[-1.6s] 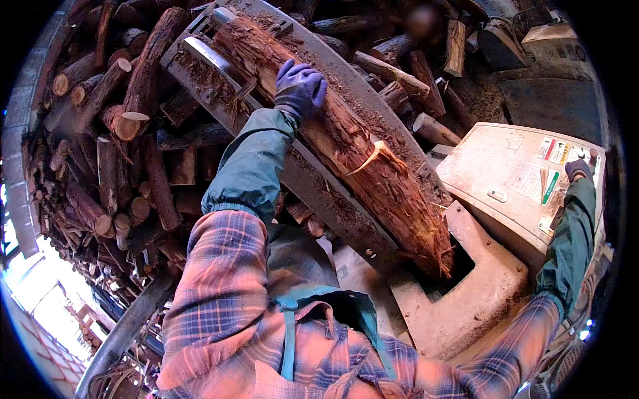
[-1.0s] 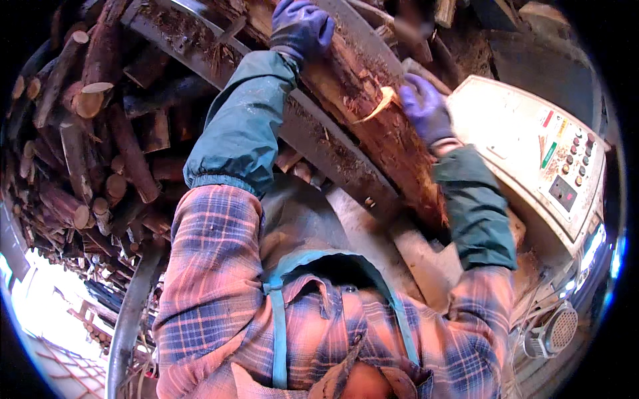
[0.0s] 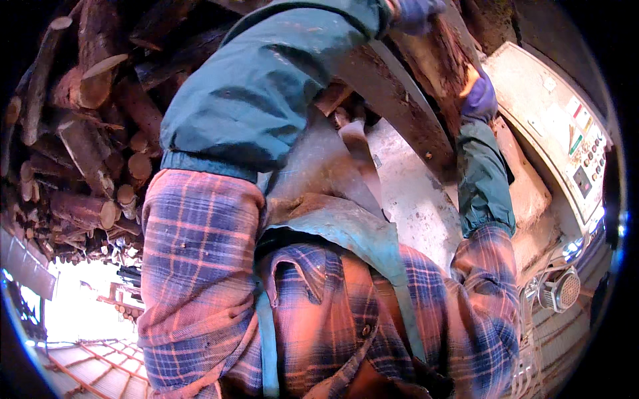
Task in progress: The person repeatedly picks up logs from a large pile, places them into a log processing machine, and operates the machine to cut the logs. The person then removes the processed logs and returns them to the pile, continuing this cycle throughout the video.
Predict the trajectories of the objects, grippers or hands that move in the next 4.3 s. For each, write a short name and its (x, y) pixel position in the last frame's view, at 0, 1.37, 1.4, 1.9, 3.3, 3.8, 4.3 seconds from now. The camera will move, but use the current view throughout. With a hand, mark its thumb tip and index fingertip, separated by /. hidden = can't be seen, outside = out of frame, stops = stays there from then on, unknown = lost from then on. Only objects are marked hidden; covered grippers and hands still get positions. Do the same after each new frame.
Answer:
reddish log with a splintered pointed tip: (465, 112) (488, 142) stops
reddish log with flaky bark: (429, 50) outside outside outside outside (419, 9) outside
left hand: (426, 23)/(438, 10) outside outside outside outside outside outside
right hand: (475, 75)/(473, 65) (468, 75)/(470, 74) (467, 75)/(469, 75) (468, 66)/(473, 59) (582, 107)/(582, 108) (579, 139)/(581, 140) (584, 138)/(587, 141)

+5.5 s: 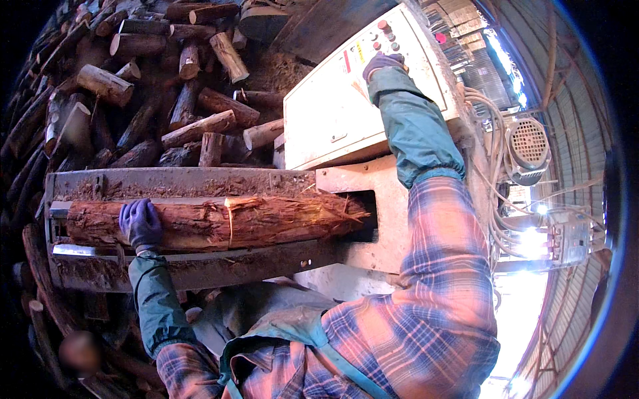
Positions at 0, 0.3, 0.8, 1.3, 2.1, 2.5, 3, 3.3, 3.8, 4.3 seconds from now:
reddish log with flaky bark: (150, 223) (149, 223) (155, 223) (179, 226) (158, 250) (158, 250) (158, 250) (158, 250) (158, 250) hidden
long thick rough-barked log: (43, 281) (43, 281) (43, 281) (43, 281) (43, 281) (53, 282) (51, 285) (58, 291) (55, 307) (63, 301)
left hand: (150, 204)/(146, 200) (150, 202)/(147, 198) (158, 203)/(154, 200) (187, 202)/(183, 200) (137, 338)/(132, 336) (59, 303)/(52, 301) (61, 308)/(60, 310) (48, 300)/(48, 288) (44, 310)/(49, 297) (44, 306)/(48, 294)
right hand: (372, 69)/(383, 61) (373, 73)/(379, 67) (332, 81)/(347, 73) (264, 164)/(270, 149) (163, 304)/(156, 293) (58, 295)/(62, 304) (71, 314)/(80, 319) (63, 295)/(63, 306) (53, 298)/(59, 305) (73, 303)/(55, 284)

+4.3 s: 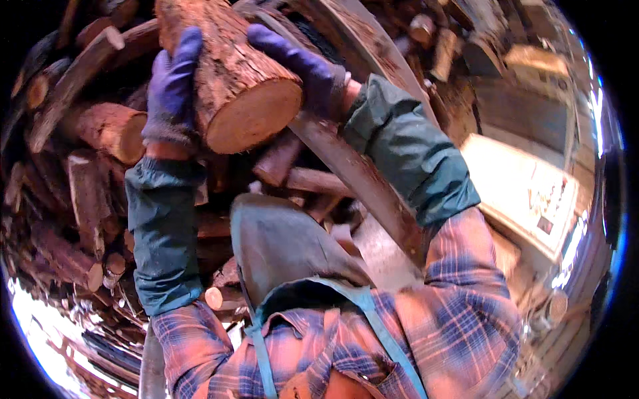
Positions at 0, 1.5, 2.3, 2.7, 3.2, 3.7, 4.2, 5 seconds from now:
long thick rough-barked log: (230, 70) (439, 222) stops
thick orange-red log with a frayed end: (108, 130) (109, 128) (165, 191) (235, 194) (355, 79) (350, 62) (386, 119) (386, 119)
grey-brown barked log: (192, 154) (192, 154) (192, 154) (192, 154) (192, 154) (192, 154) (206, 147) (294, 216)
left hand: (190, 37)/(197, 39) (115, 154)/(127, 149) (135, 202)/(147, 184) (172, 186)/(183, 172) (357, 75)/(356, 62) (278, 227)/(281, 223) (158, 131)/(156, 135) (322, 280)/(315, 266)
right hand: (265, 90)/(253, 41) (150, 122)/(152, 95) (188, 235)/(195, 193) (238, 213)/(240, 187) (381, 55)/(386, 29) (356, 103)/(372, 77) (256, 209)/(254, 209) (308, 206)/(293, 214)

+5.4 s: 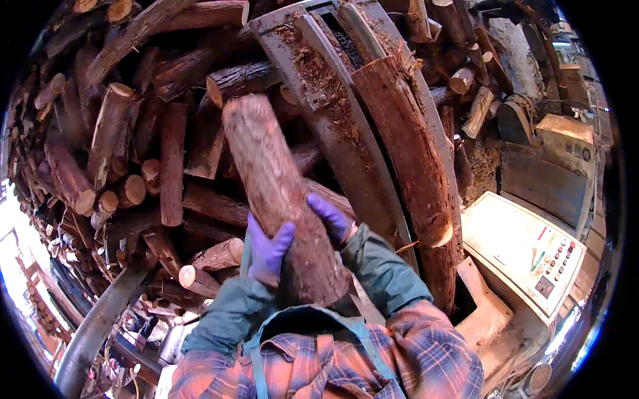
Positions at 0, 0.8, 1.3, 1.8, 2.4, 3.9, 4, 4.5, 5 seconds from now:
grey-brown barked log: (285, 199) (346, 30) (390, 89) (367, 79) (387, 78) (434, 265) stops
straight red-brown log: (172, 165) (172, 165) (172, 165) (172, 165) (172, 165) (243, 201) (254, 202) (372, 24) (383, 92)
left hand: (294, 224)/(267, 199) (359, 244)/(364, 229) (298, 237)/(299, 228) (332, 145)/(318, 133) (337, 142)/(314, 133) (239, 208)/(224, 196) (252, 209)/(234, 192) (277, 144)/(276, 118) (277, 237)/(277, 230)
right hand: (313, 193)/(290, 197) (351, 36)/(376, 16) (351, 180)/(352, 175) (384, 69)/(394, 52) (407, 75)/(405, 63) (238, 196)/(238, 197) (249, 195)/(249, 192) outside (328, 47)/(336, 33)

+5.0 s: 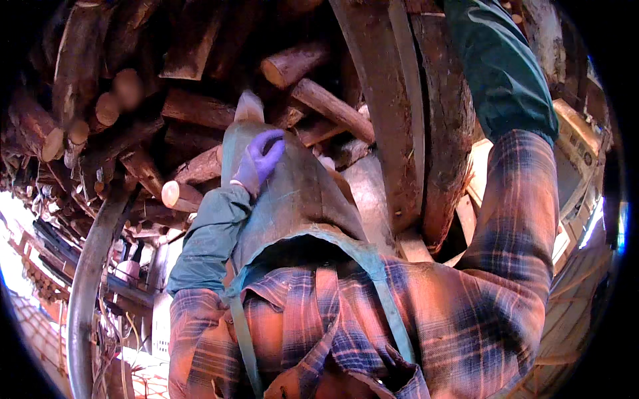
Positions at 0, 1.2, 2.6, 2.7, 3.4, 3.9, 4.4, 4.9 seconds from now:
straight red-brown log: (427, 6) hidden (478, 186) stops
short slim brown log: (334, 110) (344, 132) outside outside (384, 0) outside outside outside
left hand: (280, 146)/(280, 137) (333, 131)/(326, 121) (356, 9)/(325, 0) (351, 10)/(322, 3) (391, 12)/outside (395, 19)/outside (390, 13)/outside (395, 18)/outside
right hand: outside (335, 140)/(329, 128) (334, 64)/(391, 39) (332, 62)/(391, 39) (517, 228)/(513, 213) (521, 253)/(517, 234) stops

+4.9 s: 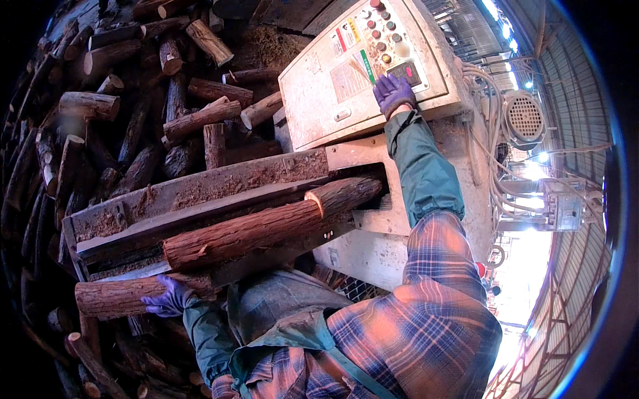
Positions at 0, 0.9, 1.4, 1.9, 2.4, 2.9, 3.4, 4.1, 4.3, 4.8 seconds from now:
short slim brown log: (143, 296) (140, 294) (131, 282) (131, 304) (144, 277) (178, 271) (168, 302) stops
long pale curved log with a twig stub: (99, 370) (99, 370) (99, 370) (99, 370) (99, 370) (99, 370) (100, 369) (107, 364) (112, 353) (189, 347)
left hand: (158, 276)/(142, 298) (156, 276)/(140, 297) (154, 269)/(137, 285) (165, 292)/(150, 284) (245, 262)/(228, 248) (218, 348)/(217, 348) outside outside/(130, 398) (145, 386)/(141, 384) (176, 363)/(175, 340)
right hand: (405, 77)/(387, 74) (405, 77)/(386, 73) (329, 87)/(315, 91) (131, 305)/(132, 272) (186, 249)/(171, 217) (204, 257)/(192, 241) (133, 349)/(112, 340) (129, 354)/(118, 344) (109, 359)/(112, 355) (189, 359)/(181, 339)

